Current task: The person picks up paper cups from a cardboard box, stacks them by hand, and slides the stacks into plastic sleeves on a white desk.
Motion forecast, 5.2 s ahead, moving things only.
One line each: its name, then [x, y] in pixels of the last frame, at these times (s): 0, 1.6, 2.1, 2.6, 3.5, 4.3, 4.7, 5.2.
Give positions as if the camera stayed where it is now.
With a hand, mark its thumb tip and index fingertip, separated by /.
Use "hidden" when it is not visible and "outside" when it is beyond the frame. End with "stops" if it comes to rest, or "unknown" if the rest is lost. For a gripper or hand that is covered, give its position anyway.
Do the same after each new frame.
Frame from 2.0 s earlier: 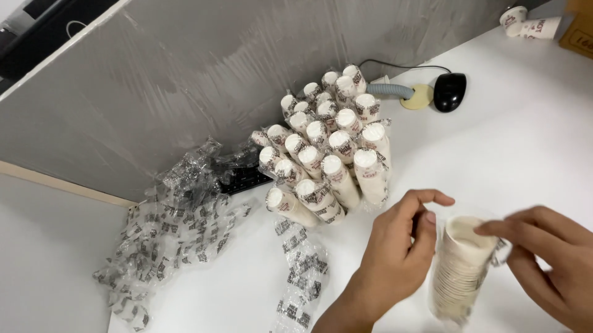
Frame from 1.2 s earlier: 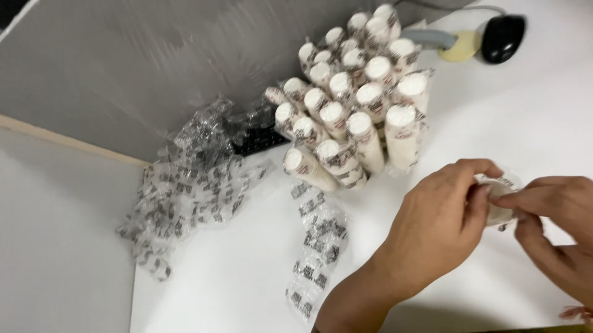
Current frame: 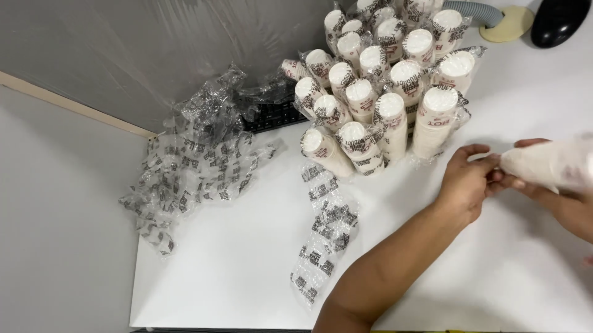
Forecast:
tall cup stack in plastic sleeve: [551, 165] [478, 82] stops
short stack of printed paper cups: hidden hidden hidden [522, 173] [527, 154] [531, 179] [522, 179] [520, 188]
short stack of printed paper cups: hidden hidden hidden [549, 139] [554, 144] outside [565, 165] [583, 157]
left hand: [507, 155]/[499, 153] [511, 151]/[512, 145] [526, 154]/[509, 120] [539, 186]/[517, 163] [505, 158]/[496, 155] [519, 191]/[508, 157] [520, 194]/[506, 150] [534, 208]/[502, 135]

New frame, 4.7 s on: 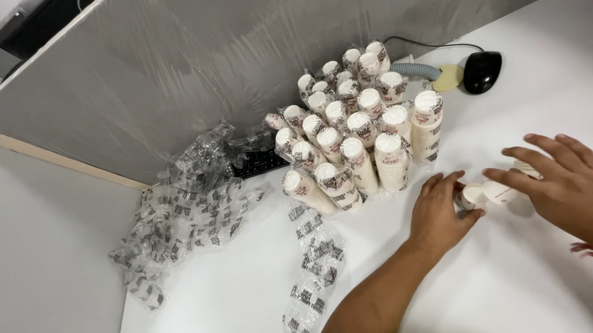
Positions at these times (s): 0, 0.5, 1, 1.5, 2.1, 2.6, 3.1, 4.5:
short stack of printed paper cups: [470, 197] [469, 205] [469, 205] [469, 205] [469, 205] [492, 197] [502, 192] [510, 199]
short stack of printed paper cups: [510, 185] [523, 177] [502, 198] [489, 181] [461, 184] [479, 178] [456, 172] [459, 180]
left hand: [481, 214]/[461, 177] [495, 225]/[455, 164] [495, 213]/[482, 188] [470, 195]/[470, 195] [434, 183]/[439, 199] [456, 189]/[462, 191] [444, 185]/[445, 192] [443, 188]/[441, 193]
right hand: [515, 189]/[482, 166] [522, 171]/[518, 154] [496, 208]/[498, 157] [505, 201]/[511, 164] [494, 201]/[484, 165] [497, 200]/[505, 161] [501, 198]/[500, 167] [522, 198]/[524, 170]

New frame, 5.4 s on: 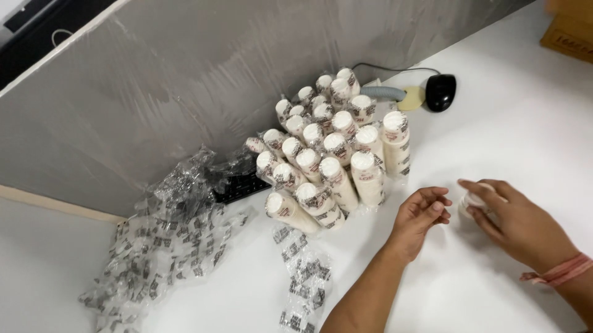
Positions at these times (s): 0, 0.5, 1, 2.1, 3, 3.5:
short stack of printed paper cups: [473, 203] [466, 192] stops
cardboard box of paper cups: [570, 30] [570, 30] hidden outside outside outside
left hand: [440, 205]/[445, 193] [435, 196]/[440, 189] [474, 177]/[471, 158] outside outside outside

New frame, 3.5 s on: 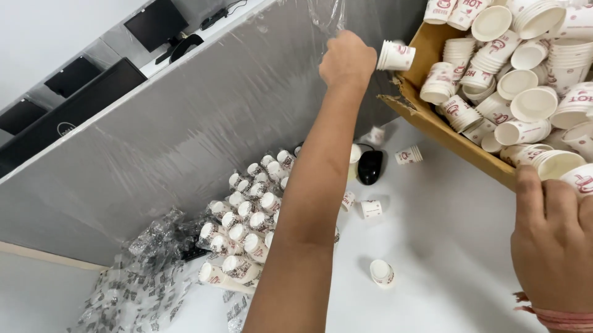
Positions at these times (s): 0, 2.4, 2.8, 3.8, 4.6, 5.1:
cardboard box of paper cups: [510, 83] [480, 102] [485, 92] [478, 85] [537, 100] [565, 75]
left hand: [366, 45]/[357, 30] [468, 137]/[514, 99] [445, 120]/[477, 86] [456, 61]/[461, 20] outside outside
right hand: [539, 208]/[536, 189] [531, 211]/[523, 199] [519, 213]/[513, 194] [527, 202]/[517, 186] [508, 197]/[513, 175] [537, 194]/[546, 182]

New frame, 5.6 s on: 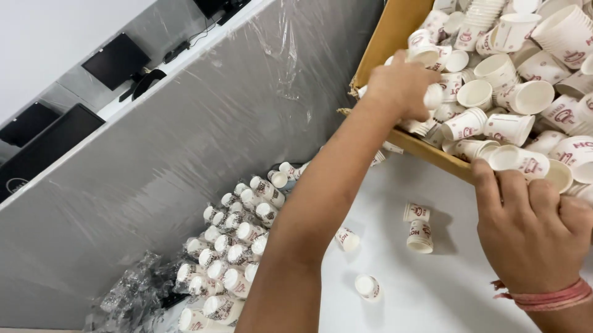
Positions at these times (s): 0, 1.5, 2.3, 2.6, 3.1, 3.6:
cardboard box of paper cups: [496, 88] [456, 83] [450, 97] [444, 97] [450, 97] [454, 96]
left hand: [419, 118]/[440, 83] [404, 70]/[417, 54] [452, 155]/[474, 93] [441, 135]/[469, 72] [443, 140]/[461, 70] [413, 87]/[425, 57]
right hand: [496, 183]/[491, 164] [512, 197]/[503, 181] [508, 204]/[497, 187] [500, 193]/[495, 177] stops

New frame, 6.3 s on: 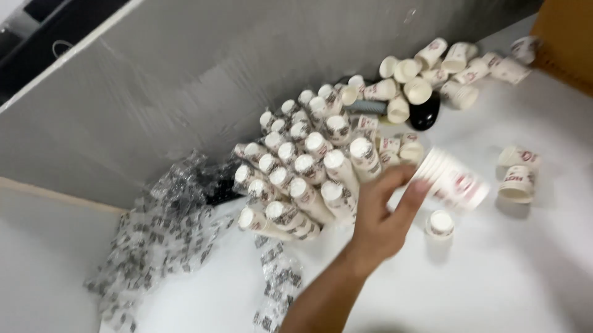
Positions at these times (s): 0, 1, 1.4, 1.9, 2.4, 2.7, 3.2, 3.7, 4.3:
short stack of printed paper cups: [439, 227] [439, 227] [439, 227] [439, 227] [439, 227] [439, 227] [385, 281] [368, 270] [375, 259]
stack of about seven nested paper cups: [451, 180] [391, 247] [387, 248] [388, 247] [385, 248] [384, 248] [402, 231] [392, 229] [392, 229]
left hand: [427, 183]/[435, 172] [385, 273]/[364, 249] [379, 273]/[359, 246] [380, 272]/[360, 247] [377, 269]/[359, 249] [375, 268]/[359, 246] [389, 289]/[374, 245] [357, 283]/[344, 258] [356, 275]/[353, 258]
right hand: [493, 240]/[514, 190] [394, 261]/[388, 229] [392, 268]/[383, 236] [393, 269]/[384, 237] [391, 266]/[382, 239] [390, 264]/[381, 237] [399, 246]/[386, 210] [376, 293]/[361, 262] [388, 268]/[381, 238]

